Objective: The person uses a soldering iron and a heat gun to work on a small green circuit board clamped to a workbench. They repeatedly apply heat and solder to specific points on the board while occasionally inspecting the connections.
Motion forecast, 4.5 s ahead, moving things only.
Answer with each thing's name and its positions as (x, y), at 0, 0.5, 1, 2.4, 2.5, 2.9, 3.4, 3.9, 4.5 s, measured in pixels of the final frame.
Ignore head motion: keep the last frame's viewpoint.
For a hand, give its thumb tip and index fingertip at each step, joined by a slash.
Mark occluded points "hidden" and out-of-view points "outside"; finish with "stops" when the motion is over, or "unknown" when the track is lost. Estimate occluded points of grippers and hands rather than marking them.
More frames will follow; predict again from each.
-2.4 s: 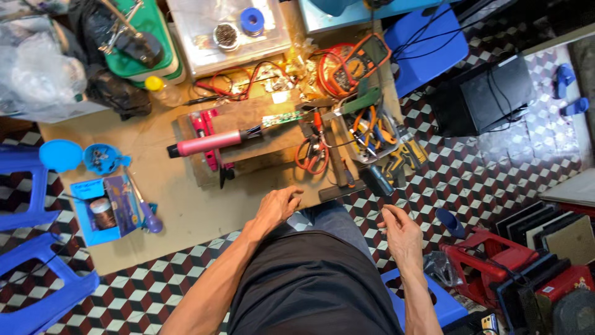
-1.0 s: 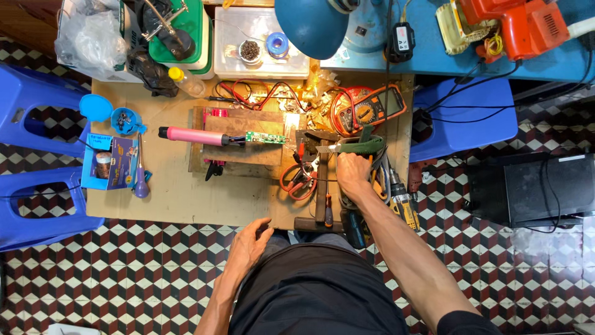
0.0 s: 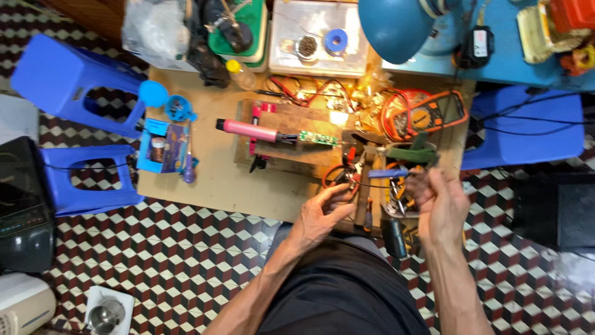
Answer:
small blue-handled screwdriver: (383, 173) (293, 176) (278, 140) (281, 149) (280, 149) (272, 149) (279, 156) (282, 155) (285, 152)
left hand: (350, 208)/(347, 187) (295, 177)/(298, 165) (284, 141)/(279, 131) (287, 151)/(283, 141) (286, 152)/(281, 140) (279, 153)/(276, 141) (287, 159)/(283, 146) (292, 159)/(287, 146) (293, 154)/(288, 144)
right hand: (433, 173)/(430, 175) (345, 176)/(337, 172) (389, 184)/(387, 179) (352, 189)/(360, 181) (353, 187)/(360, 179) (354, 180)/(362, 174) stops

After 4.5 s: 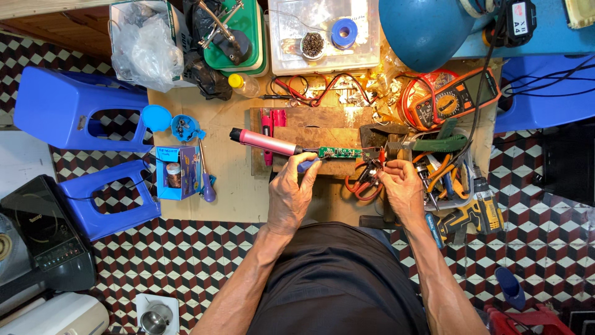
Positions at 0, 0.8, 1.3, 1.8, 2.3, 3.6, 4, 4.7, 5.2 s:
right hand: (380, 172)/(388, 163) (350, 196)/(358, 167) (338, 192)/(341, 177) stops

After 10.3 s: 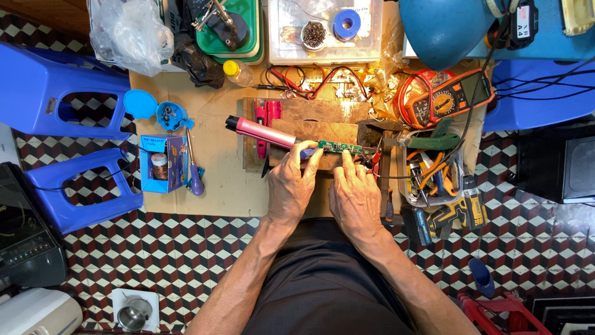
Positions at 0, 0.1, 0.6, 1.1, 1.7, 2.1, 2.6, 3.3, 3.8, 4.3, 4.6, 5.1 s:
small blue-handled screwdriver: (308, 153) (308, 153) (308, 153) (309, 153) (307, 153) (307, 152) (309, 151) (308, 150) (309, 149) (309, 149) (309, 139) (308, 140)
left hand: (319, 153)/(311, 145) (319, 154)/(311, 145) (320, 154)/(312, 145) (320, 154)/(312, 145) (319, 154)/(311, 146) (319, 153)/(311, 144) (319, 153)/(311, 144) (319, 149)/(311, 143) (319, 147)/(311, 141) (317, 145)/(310, 137) (322, 139)/(313, 128) (318, 141)/(309, 134)
right hand: (336, 184)/(340, 178) (336, 184)/(340, 177) (337, 183)/(342, 176) (337, 184)/(342, 177) (335, 184)/(341, 176) (336, 184)/(340, 175) (336, 184)/(340, 175) (346, 200)/(354, 186) (347, 204)/(355, 186) (372, 190)/(376, 182) outside/(587, 77) outside

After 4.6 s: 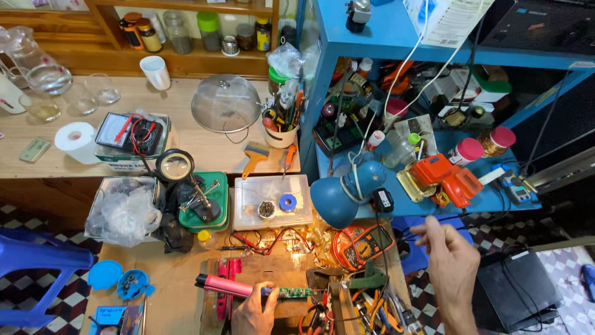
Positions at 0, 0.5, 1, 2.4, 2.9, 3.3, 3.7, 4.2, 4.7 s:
small blue-handled screwdriver: (267, 291) (267, 291) (268, 295) (184, 334) (188, 313) (195, 300) stops
left hand: (277, 291)/(268, 283) (273, 292)/(266, 287) (275, 296)/(269, 289) (172, 319)/(186, 328) (200, 310)/(192, 303) (221, 288)/(228, 275) (218, 298)/(223, 287) (215, 305)/(219, 293) (214, 302)/(217, 288)
right hand: (426, 226)/(414, 234) (415, 212)/(405, 220) (381, 310)/(375, 314) (334, 314)/(336, 312) (339, 314)/(340, 313) (340, 318)/(342, 316) (336, 324)/(338, 322) (334, 326)/(336, 323) (338, 323)/(340, 321)

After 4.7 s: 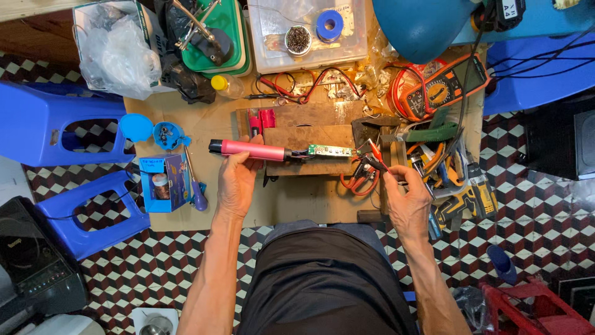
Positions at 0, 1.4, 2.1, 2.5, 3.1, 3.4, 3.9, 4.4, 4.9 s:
pink curling iron with attached green circuit board: (277, 154) (280, 142) (280, 137) (281, 138) (280, 139) (281, 139) (281, 136) (282, 138) (280, 149)
black cable with red and black alligator clips: (382, 166) (381, 140) (378, 137) (378, 139) (377, 139) (378, 139) (376, 137) (385, 142) (384, 160)
left hand: (243, 152)/(245, 138) (251, 129)/(251, 134) (251, 124)/(254, 136) (251, 127)/(254, 138) (251, 127)/(252, 137) (251, 127)/(253, 137) (251, 120)/(251, 134) (249, 128)/(255, 132) (249, 149)/(246, 136)
right hand: (388, 175)/(391, 172) (398, 137)/(400, 132) (393, 134)/(394, 131) (393, 137)/(394, 133) (392, 137)/(393, 133) (393, 136)/(393, 133) (391, 135)/(392, 132) (404, 142)/(406, 140) (398, 168)/(397, 168)

